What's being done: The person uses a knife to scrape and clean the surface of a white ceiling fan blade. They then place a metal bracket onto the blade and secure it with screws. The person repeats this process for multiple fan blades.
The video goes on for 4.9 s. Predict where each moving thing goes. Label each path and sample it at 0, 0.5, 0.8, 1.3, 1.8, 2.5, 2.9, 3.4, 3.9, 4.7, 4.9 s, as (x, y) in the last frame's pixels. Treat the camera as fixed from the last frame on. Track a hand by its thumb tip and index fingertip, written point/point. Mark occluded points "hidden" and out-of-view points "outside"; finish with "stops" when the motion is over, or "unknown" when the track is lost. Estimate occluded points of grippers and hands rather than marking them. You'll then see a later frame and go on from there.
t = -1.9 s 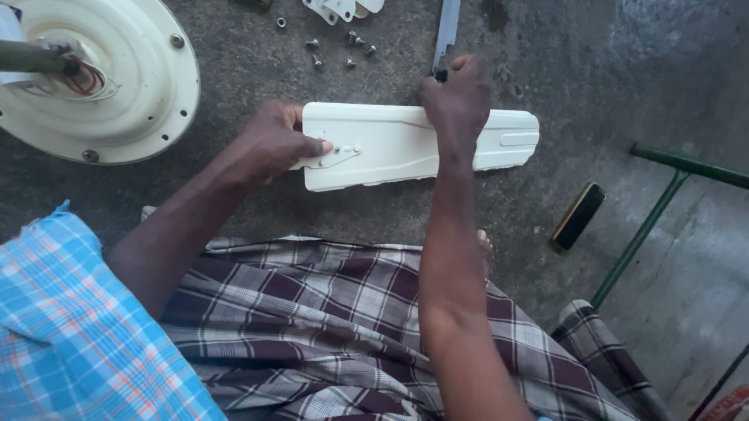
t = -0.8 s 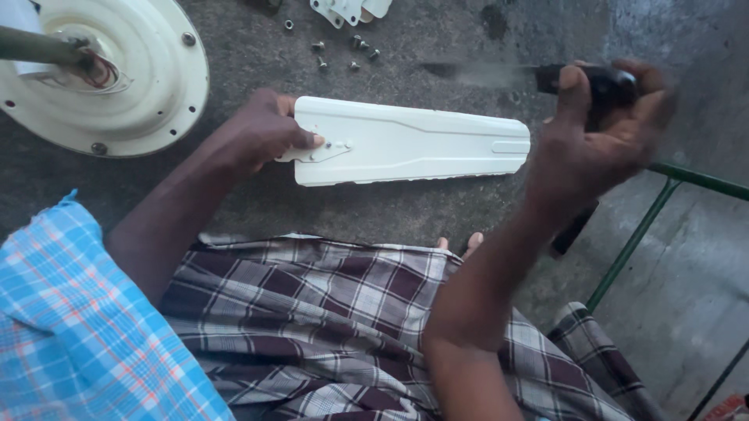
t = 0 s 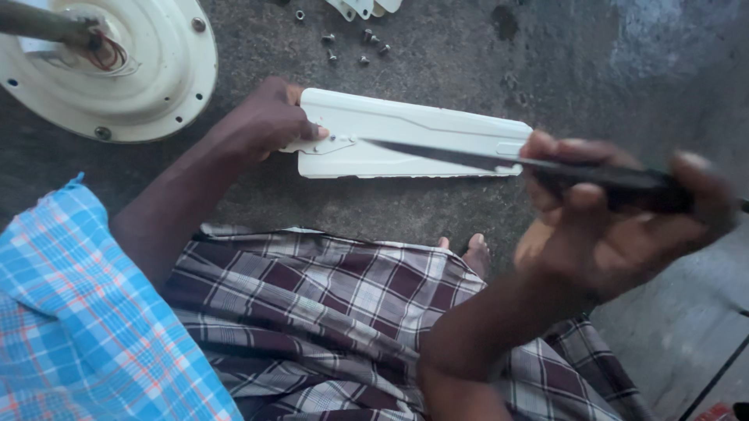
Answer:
black-handled knife: (538, 167) (457, 169) (445, 166) (442, 164) (442, 162) (431, 161) (437, 155) (412, 176) (419, 174) (414, 177) (410, 177)
right hand: (582, 173)/(668, 176) (498, 180)/(565, 178) (489, 181)/(551, 174) (484, 177)/(545, 167) (480, 174)/(543, 168) (450, 168)/(509, 166) (453, 173)/(535, 145) (432, 172)/(492, 181) (432, 191)/(516, 179) (474, 184)/(499, 173) (465, 179)/(470, 164)

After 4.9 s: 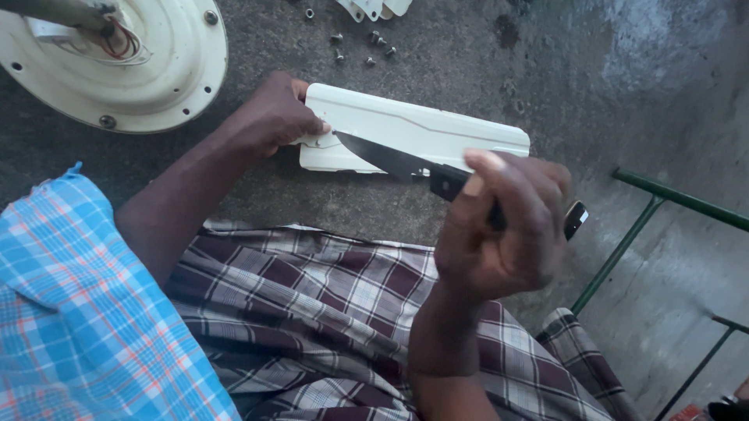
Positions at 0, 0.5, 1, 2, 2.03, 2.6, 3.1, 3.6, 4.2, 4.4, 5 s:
black-handled knife: (426, 173) (435, 148) (438, 161) (431, 167) (431, 167) (442, 158) (438, 159) (438, 159) (442, 154) (446, 155) (442, 172)
right hand: (478, 177)/(485, 163) (452, 175)/(496, 124) (462, 180)/(484, 145) (442, 192)/(466, 164) (440, 193)/(466, 163) (488, 162)/(509, 138) (460, 176)/(496, 159) (450, 185)/(499, 152) (447, 180)/(527, 136) (454, 159)/(531, 148) (473, 178)/(511, 169)

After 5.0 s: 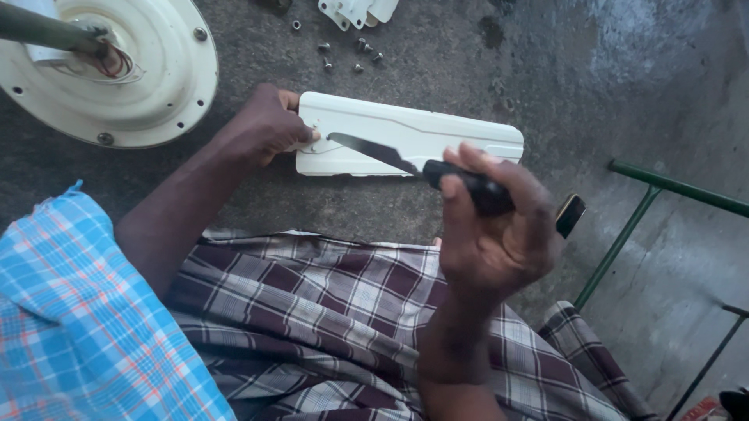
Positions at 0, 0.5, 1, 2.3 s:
right hand: (452, 175)/(486, 165) (443, 197)/(466, 177) (441, 193)/(467, 167) (429, 181)/(458, 164)

